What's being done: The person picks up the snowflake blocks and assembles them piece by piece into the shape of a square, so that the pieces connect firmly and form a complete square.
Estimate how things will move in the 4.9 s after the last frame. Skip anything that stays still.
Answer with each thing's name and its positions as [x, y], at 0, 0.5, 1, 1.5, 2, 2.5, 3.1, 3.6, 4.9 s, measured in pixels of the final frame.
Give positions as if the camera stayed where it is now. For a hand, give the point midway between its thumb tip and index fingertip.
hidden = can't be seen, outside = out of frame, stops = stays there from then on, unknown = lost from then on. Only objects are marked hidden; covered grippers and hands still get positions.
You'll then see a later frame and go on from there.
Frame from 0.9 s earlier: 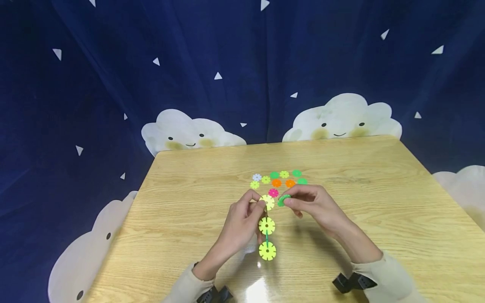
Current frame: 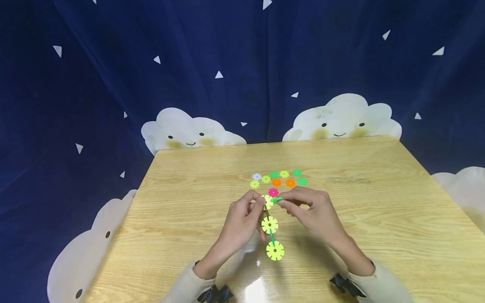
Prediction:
chain of yellow and green snowflake blocks: [270, 225] [266, 225] [267, 224] [268, 227] [270, 227] [268, 226] [266, 226] [261, 223] [256, 224]
green snowflake block: [277, 200] [275, 201] [273, 201] [272, 201] [272, 199] [270, 199] [267, 199] [259, 196] [258, 198]
left hand: [269, 203] [267, 203] [267, 202] [270, 201] [274, 203] [271, 201] [268, 202] [260, 201] [258, 200]
right hand: [280, 203] [280, 202] [279, 201] [274, 204] [273, 203] [289, 178] [306, 166] [306, 175] [301, 189]

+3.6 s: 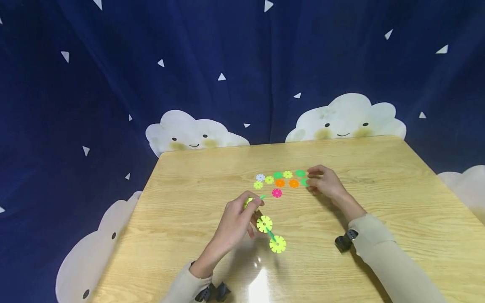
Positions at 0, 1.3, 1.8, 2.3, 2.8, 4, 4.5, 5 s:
chain of yellow and green snowflake blocks: [264, 224] [260, 225] [261, 225] [264, 228] [265, 227] [265, 227] [268, 226] [275, 224]
green snowflake block: [305, 183] [307, 187] [297, 196] [289, 194] [284, 193] [276, 195] stops
right hand: [309, 176] [304, 190] [297, 197] [288, 196] [284, 194] [278, 195] [276, 196] [276, 192]

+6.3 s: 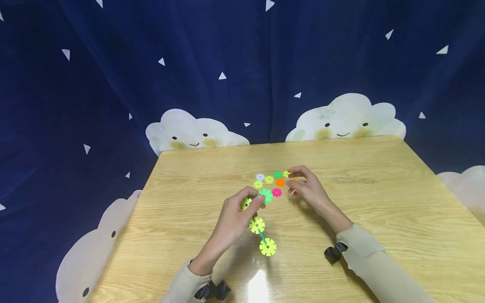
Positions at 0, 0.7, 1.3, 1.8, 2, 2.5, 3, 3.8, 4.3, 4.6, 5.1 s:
chain of yellow and green snowflake blocks: [257, 225] [256, 224] [254, 223] [244, 214] [241, 207] [235, 203] [238, 206] [241, 211] [243, 212] [244, 213] [247, 213]
green snowflake block: [265, 196] [266, 196] [264, 194] [256, 188] [252, 183] [247, 180] [250, 185] [255, 188] [257, 190] stops
pink snowflake block: [277, 193] [277, 193] [278, 193] [281, 194] [282, 194] [281, 198] [273, 182] [266, 185] stops
left hand: [267, 199] [267, 198] [264, 195] [254, 189] [250, 183] [245, 181] [249, 185] [253, 189] [253, 195] stops
right hand: [290, 177] [278, 192] [277, 193] [278, 196] [280, 196] [282, 196] [276, 183] [270, 187] [269, 190] [269, 190] [273, 186]

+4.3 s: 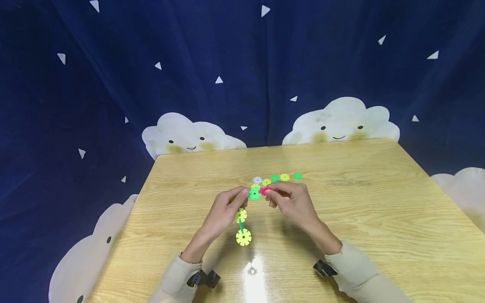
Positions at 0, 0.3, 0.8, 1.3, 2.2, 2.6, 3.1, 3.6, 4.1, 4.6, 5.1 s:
chain of yellow and green snowflake blocks: [240, 215] [241, 216] [244, 217] [244, 220] [255, 235] [249, 233] [251, 231] [256, 232] [257, 233] stops
green snowflake block: hidden hidden hidden [248, 198] hidden hidden [239, 211] [241, 212] [243, 214] stops
green snowflake block: [255, 194] [255, 194] [258, 194] [258, 194] [254, 209] [248, 206] [244, 204] [246, 205] [248, 206] stops
pink snowflake block: [264, 191] [265, 191] [266, 190] [266, 189] [260, 195] [254, 195] [249, 191] [250, 192] [252, 193] [253, 194] [256, 195]
orange snowflake block: hidden hidden [290, 186] [290, 186] [290, 186] [290, 186] [290, 186] [291, 187] [293, 188] [283, 200] [273, 196]
left hand: [250, 198] [249, 199] [252, 198] [251, 192] [263, 201] [257, 199] [253, 195] [254, 195] [256, 196] [257, 197] [260, 198]
right hand: [266, 193] [266, 193] [270, 189] [268, 191] [260, 195] [284, 172] [293, 185] [291, 187] [292, 189] [284, 198] [273, 192]

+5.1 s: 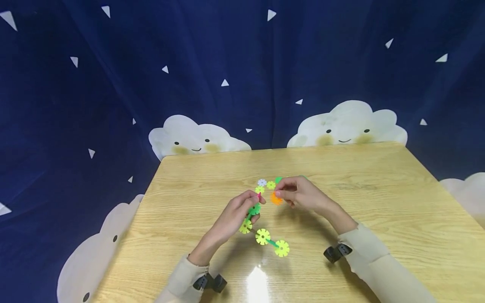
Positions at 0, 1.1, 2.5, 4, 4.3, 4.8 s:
chain of yellow and green snowflake blocks: [263, 237] [259, 238] [274, 242] stops
green snowflake block: [249, 217] hidden [258, 224] stops
orange snowflake block: [277, 198] [267, 191] [266, 195] [257, 194] stops
right hand: [277, 195] [271, 189] [268, 193] [307, 174] [303, 174] [303, 178]

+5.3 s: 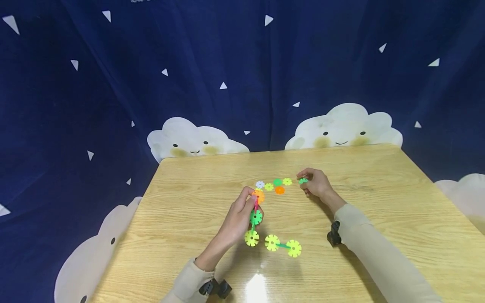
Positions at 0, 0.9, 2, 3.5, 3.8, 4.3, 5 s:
green snowflake block: [253, 228] [254, 231] [255, 233] [254, 238] stops
green snowflake block: [256, 217] [257, 221] [257, 222] [255, 226] stops
pink snowflake block: [257, 205] [257, 208] [256, 210] [254, 216] [253, 220] hidden hidden
orange snowflake block: [258, 196] [258, 200] [257, 202] [257, 210] [251, 205] stops
green snowflake block: [302, 181] [285, 200] [270, 201] [264, 205] [265, 205] [261, 207] [261, 205]
left hand: [260, 198] [259, 201] [258, 202] [265, 201] [268, 205] [262, 206] [262, 203]
right hand: [301, 182] [286, 200] [273, 203] [268, 208] [267, 209] [284, 180] [282, 190]

